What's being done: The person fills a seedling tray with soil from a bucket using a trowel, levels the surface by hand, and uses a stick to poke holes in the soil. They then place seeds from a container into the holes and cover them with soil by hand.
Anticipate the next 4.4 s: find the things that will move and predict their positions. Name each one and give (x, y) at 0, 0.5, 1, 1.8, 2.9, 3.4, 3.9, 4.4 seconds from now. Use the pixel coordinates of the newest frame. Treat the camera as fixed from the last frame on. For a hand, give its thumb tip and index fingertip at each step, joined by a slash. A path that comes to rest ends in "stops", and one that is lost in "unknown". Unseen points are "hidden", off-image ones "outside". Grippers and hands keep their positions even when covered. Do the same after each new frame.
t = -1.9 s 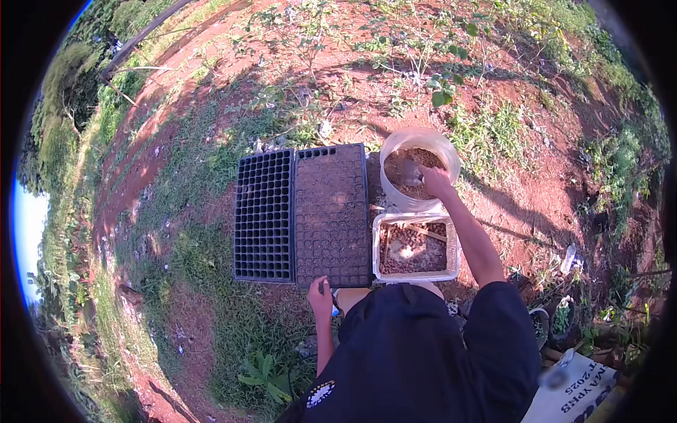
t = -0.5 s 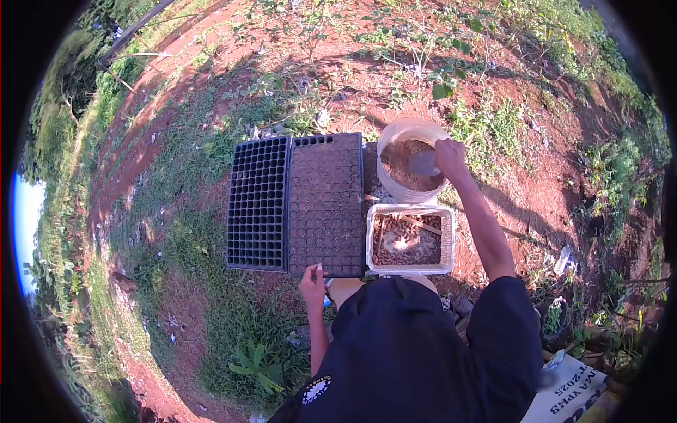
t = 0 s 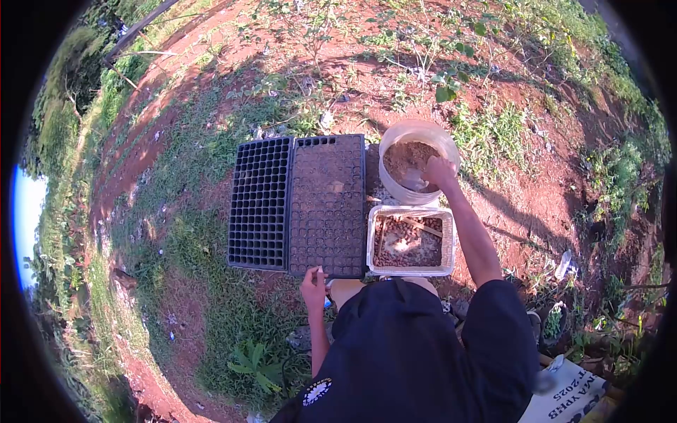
metal trowel with patterned handle: (420, 179) (417, 174) (421, 172) (422, 171) (340, 167) (336, 157) stops
left hand: (319, 270)/(320, 267) (319, 269)/(319, 266) (317, 270)/(317, 267) (307, 260)/(308, 258) (312, 162)/(313, 159) (319, 161)/(317, 145) stops
right hand: (423, 176)/(430, 167) (423, 176)/(429, 169) (430, 174)/(437, 171) (432, 176)/(438, 170) (346, 173)/(355, 169) (345, 162)/(352, 159) (345, 160)/(354, 159) (346, 156)/(355, 154)

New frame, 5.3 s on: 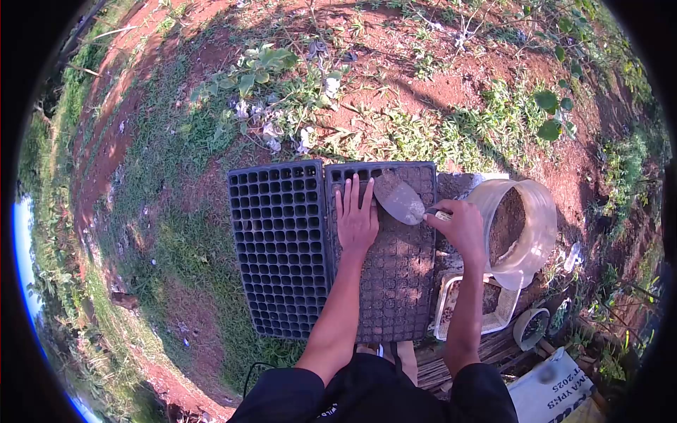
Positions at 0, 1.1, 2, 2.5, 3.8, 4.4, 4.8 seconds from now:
metal trowel with patterned handle: (409, 207) (405, 209) (406, 217) (424, 203) (409, 203) (424, 188) (534, 259)
right hand: (428, 217)/(437, 209) (425, 218)/(434, 211) (423, 238)/(428, 236) (424, 227)/(437, 223) (414, 237)/(422, 220) (431, 227)/(440, 210) (519, 278)/(537, 267)

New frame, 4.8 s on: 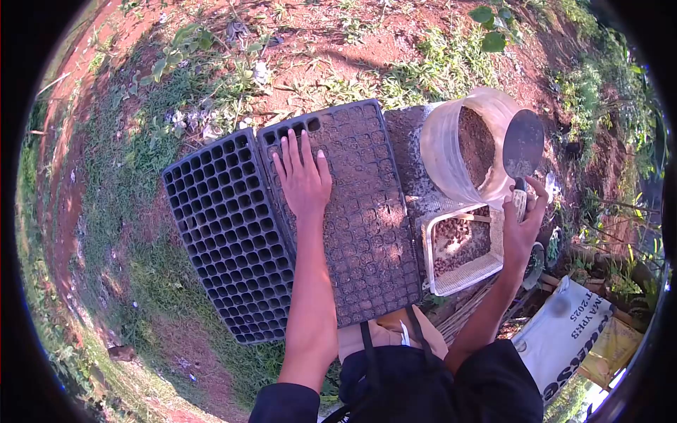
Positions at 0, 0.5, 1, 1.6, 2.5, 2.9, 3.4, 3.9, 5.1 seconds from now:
metal trowel with patterned handle: (521, 161) (474, 181) (474, 181) (474, 181) (474, 181) (474, 181) (474, 181) (474, 181) hidden
thin wooden stick: hidden hidden (442, 224) (336, 140) (337, 123) (320, 129) (338, 117) (334, 114) (351, 101)
right hand: (509, 196)/(526, 178) (444, 241)/(451, 233) (446, 234)/(448, 227) (350, 141)/(340, 136) (339, 127)/(337, 120) (324, 131)/(321, 125) (344, 117)/(340, 113) (340, 111)/(339, 113) (343, 101)/(342, 106)

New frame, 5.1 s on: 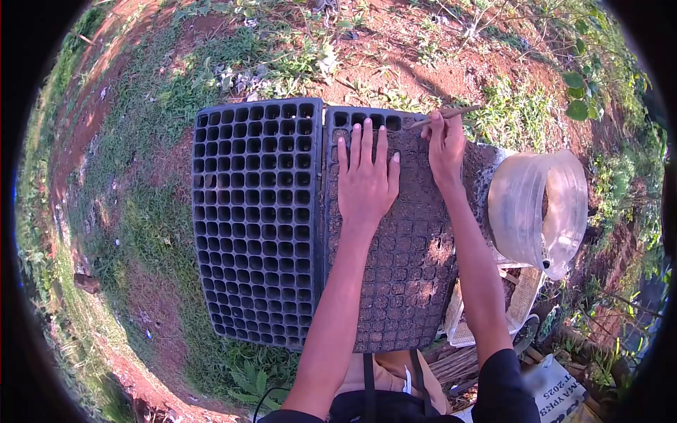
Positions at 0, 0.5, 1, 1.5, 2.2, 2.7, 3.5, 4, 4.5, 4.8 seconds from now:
thin wooden stick: (443, 115) (440, 118) (435, 117) (435, 119) (431, 119) (434, 119) (433, 120) (452, 123) (415, 214) (401, 227)
right hand: (435, 112)/(430, 116) (432, 114)/(428, 116) (426, 114)/(422, 118) (425, 117)/(421, 120) (419, 119)/(418, 122) (425, 118)/(420, 120) (425, 118)/(420, 121) (440, 120)/(433, 122) (409, 230)/(421, 237) (476, 264)/(479, 267)

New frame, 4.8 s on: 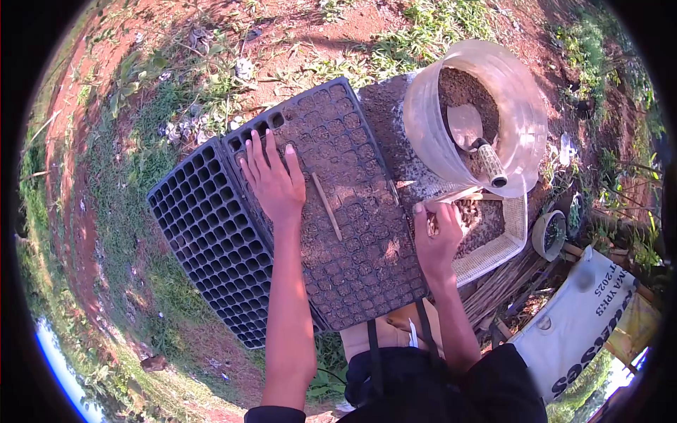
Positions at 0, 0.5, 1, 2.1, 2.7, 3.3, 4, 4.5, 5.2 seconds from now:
right hand: (420, 208)/(424, 210) (387, 183)/(389, 174) (293, 113)/(293, 104) (284, 110)/(279, 104) (318, 115)/(294, 111) (318, 115)/(291, 108) (327, 111)/(299, 100) (333, 117)/(304, 104) (454, 231)/(455, 224)

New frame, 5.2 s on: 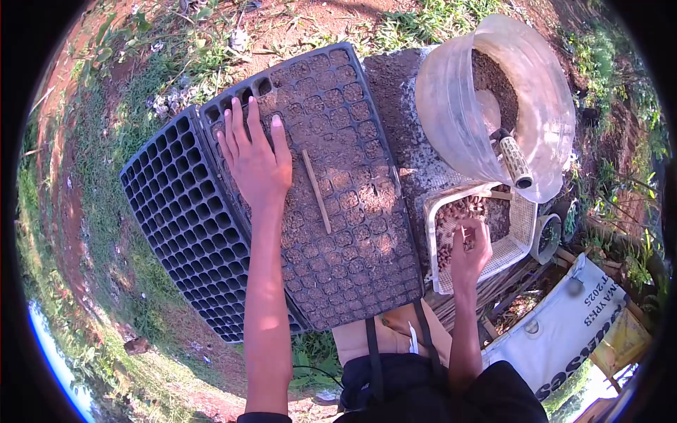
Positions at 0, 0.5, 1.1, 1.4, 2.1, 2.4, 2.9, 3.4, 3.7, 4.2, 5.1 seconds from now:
right hand: (459, 230)/(461, 223) (457, 210)/(461, 199) (453, 205)/(460, 199) (447, 214)/(451, 203) (287, 70)/(284, 66) (285, 76)/(281, 67) (286, 72)/(280, 61) (280, 79)/(270, 67) (279, 78)/(273, 66) (293, 70)/(280, 53) (287, 100)/(273, 78)

